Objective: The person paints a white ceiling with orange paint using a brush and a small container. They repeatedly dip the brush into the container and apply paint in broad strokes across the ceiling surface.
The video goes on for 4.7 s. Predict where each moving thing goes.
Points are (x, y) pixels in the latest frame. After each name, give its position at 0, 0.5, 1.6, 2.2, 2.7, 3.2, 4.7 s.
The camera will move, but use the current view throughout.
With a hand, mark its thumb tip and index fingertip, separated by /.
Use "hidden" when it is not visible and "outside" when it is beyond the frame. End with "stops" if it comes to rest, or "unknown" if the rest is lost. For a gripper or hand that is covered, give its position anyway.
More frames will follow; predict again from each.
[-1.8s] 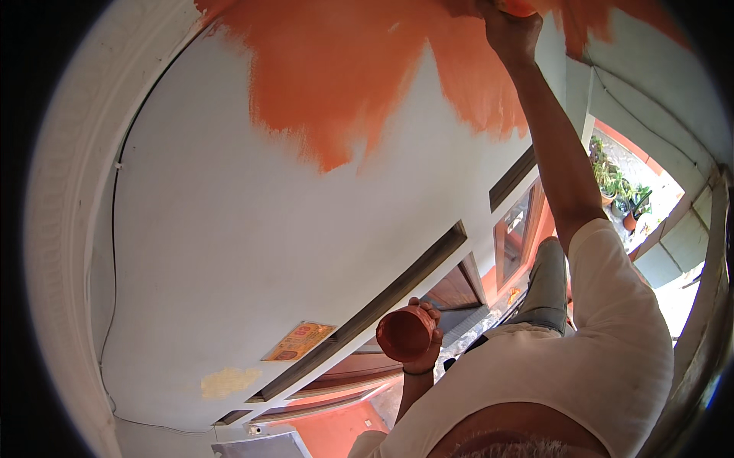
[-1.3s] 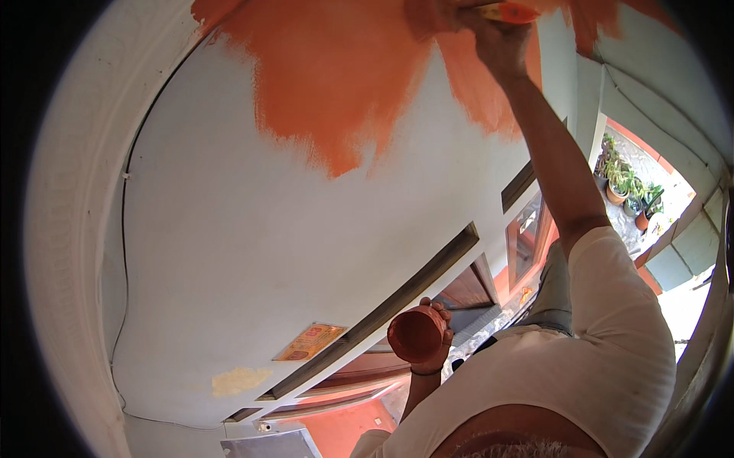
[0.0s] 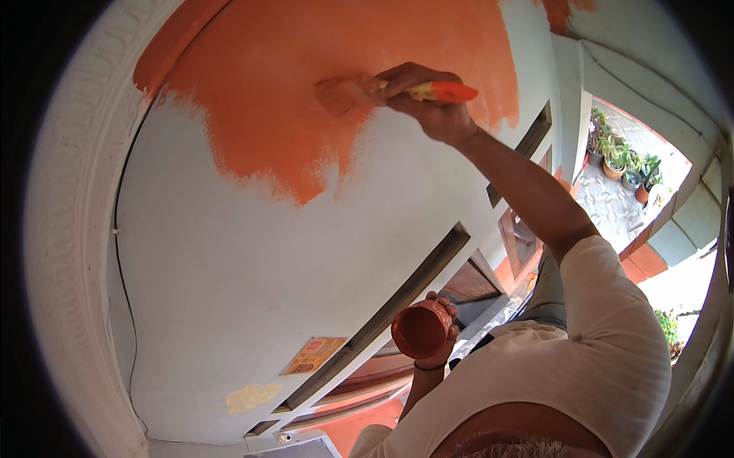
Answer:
wide paintbrush with orange-tipped yellow handle: (392, 90) (434, 60) (530, 2) outside outside outside hidden
small orange paint container: (422, 327) (421, 327) (422, 309) (445, 277) (437, 287) (441, 276) (443, 278)
left hand: (407, 316)/(432, 294) (409, 314)/(432, 293) (415, 296)/(435, 277) (436, 260)/(462, 242) (433, 268)/(455, 253) (436, 259)/(461, 242) (439, 260)/(461, 241)
right hand: (388, 100)/(388, 96) (425, 71)/(423, 65) outside outside outside outside outside

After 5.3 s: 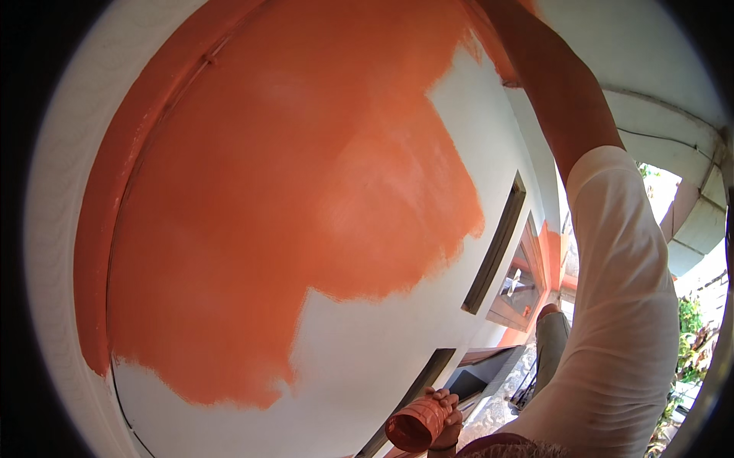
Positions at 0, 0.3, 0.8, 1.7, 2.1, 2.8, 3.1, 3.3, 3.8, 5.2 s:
wide paintbrush with orange-tipped yellow handle: hidden (493, 24) (481, 11) (306, 305) outside outside (253, 330) (324, 437) (328, 372) (365, 231)
small orange paint container: (417, 424) (419, 421) (422, 425) (415, 441) (410, 453) (415, 447) (415, 450) (418, 453) outside outside
left hand: (412, 405)/(428, 388) (417, 402)/(431, 386) (415, 409)/(434, 390) (405, 429)/(425, 410) (395, 442)/(414, 422) (401, 437)/(419, 417) (400, 441)/(417, 423) (399, 444)/(416, 424) outside/(416, 440) (398, 455)/(417, 433)
right hand: outside (486, 0)/(482, 10) (479, 6)/(479, 9) (315, 315)/(308, 324) outside outside (268, 338)/(255, 346) (333, 432)/(324, 438) (337, 380)/(326, 384) (356, 233)/(354, 228)

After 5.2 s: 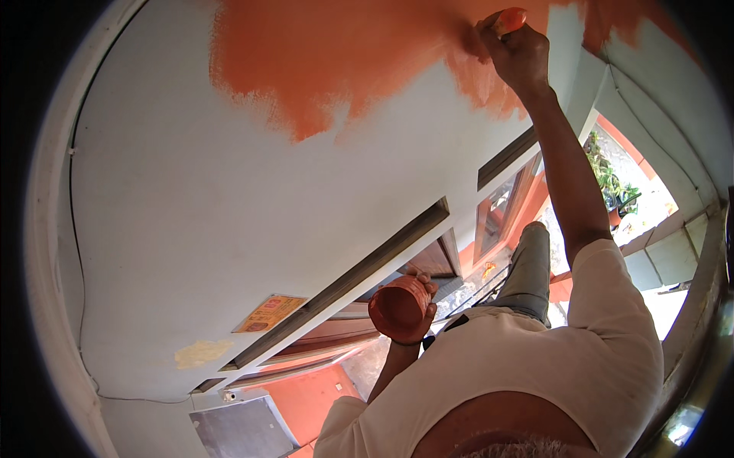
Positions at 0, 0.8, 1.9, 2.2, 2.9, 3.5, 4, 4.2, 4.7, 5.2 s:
wide paintbrush with orange-tipped yellow handle: (493, 32) (426, 92) (480, 243) (440, 236) (437, 252) (437, 270) (412, 267) (408, 258) (374, 234) (372, 264)
small orange paint container: (399, 309) (395, 314) (395, 311) (387, 302) (384, 323) (389, 332) (383, 337) (375, 333) (361, 313) (368, 314)
left hand: (380, 294)/(411, 269) (379, 298)/(406, 277) (378, 313)/(391, 291) (355, 303)/(376, 284) (368, 324)/(373, 307) (363, 339)/(374, 314) (359, 342)/(371, 321) (351, 336)/(361, 317) (330, 325)/(340, 299) (333, 324)/(343, 301)
right hand: (485, 30)/(486, 25) (423, 103)/(419, 95) (478, 238)/(481, 234) (435, 236)/(438, 229) (436, 241)/(439, 247) (428, 272)/(434, 266) (405, 272)/(408, 265) (404, 255)/(404, 245) (381, 221)/(369, 206) (378, 255)/(363, 236)

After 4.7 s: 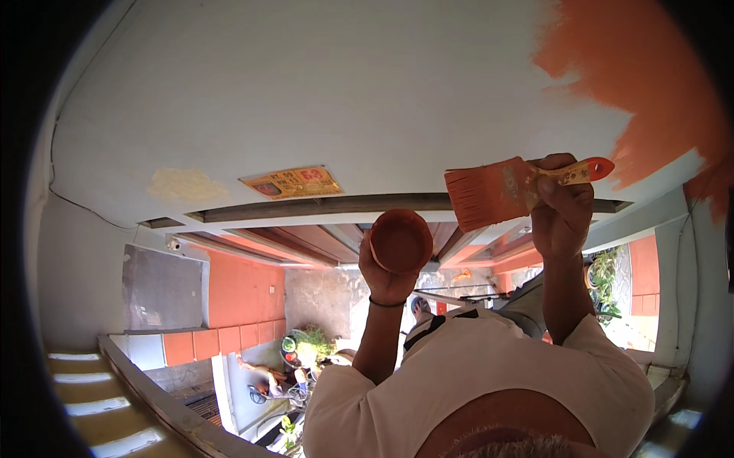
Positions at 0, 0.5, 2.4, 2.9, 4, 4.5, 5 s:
wide paintbrush with orange-tipped yellow handle: (528, 184) (517, 208) (475, 240) (467, 233) (470, 241) (491, 219) (495, 221)
small orange paint container: (400, 242) (419, 247) (431, 250) (431, 246) (434, 248) (434, 245) (433, 241)
left hand: (360, 234)/(388, 215) (373, 235)/(403, 219) (377, 234)/(410, 218) (380, 231)/(412, 215) (382, 233)/(414, 216) (382, 233)/(412, 216) (383, 233)/(408, 218)
right hand: (545, 180)/(544, 160) (533, 205)/(532, 179) (456, 247)/(463, 228) (446, 242)/(450, 225) (449, 248)/(455, 233) (493, 214)/(498, 202) (519, 214)/(506, 203)

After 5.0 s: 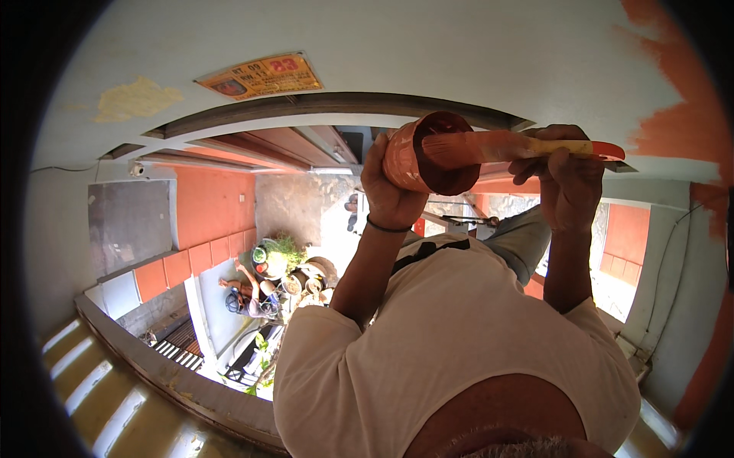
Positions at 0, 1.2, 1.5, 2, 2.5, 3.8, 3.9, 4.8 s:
wide paintbrush with orange-tipped yellow handle: (524, 148) (531, 149) (531, 150) (530, 149) (530, 147) (526, 152) (530, 151) (496, 164)
right hand: (557, 149)/(540, 130) (570, 151)/(547, 135) (569, 151)/(548, 135) (569, 150)/(548, 133) (567, 149)/(547, 132) (562, 154)/(544, 137) (565, 155)/(549, 138) (524, 158)/(511, 143)

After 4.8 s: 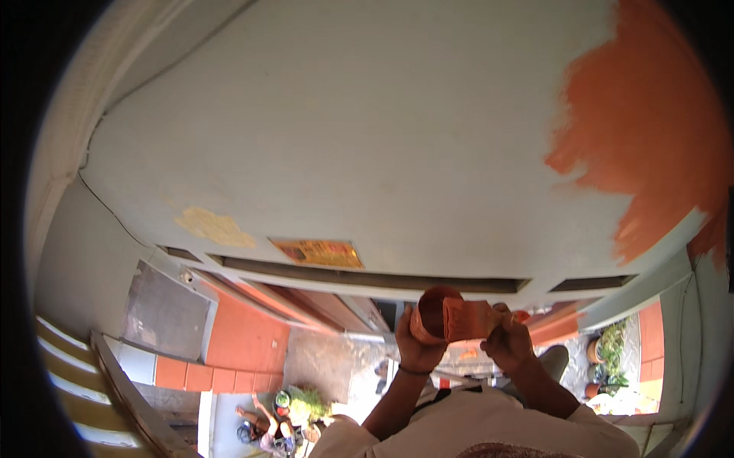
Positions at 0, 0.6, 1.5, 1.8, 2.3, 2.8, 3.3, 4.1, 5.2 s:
wide paintbrush with orange-tipped yellow handle: (489, 321) (560, 21) outside outside outside outside outside hidden hidden
small orange paint container: (437, 316) (430, 319) (421, 322) (423, 321) (427, 323) (427, 324) (426, 322) (433, 326) (435, 326)
left hand: (406, 304)/(433, 290) (399, 310)/(422, 296) (385, 315)/(410, 299) (387, 314)/(410, 300) (391, 316)/(416, 303) (391, 316)/(415, 303) (389, 315)/(414, 302) (397, 317)/(422, 306) (401, 315)/(424, 302)
right hand: (509, 311)/(499, 302) (576, 53)/(616, 37) outside outside unknown

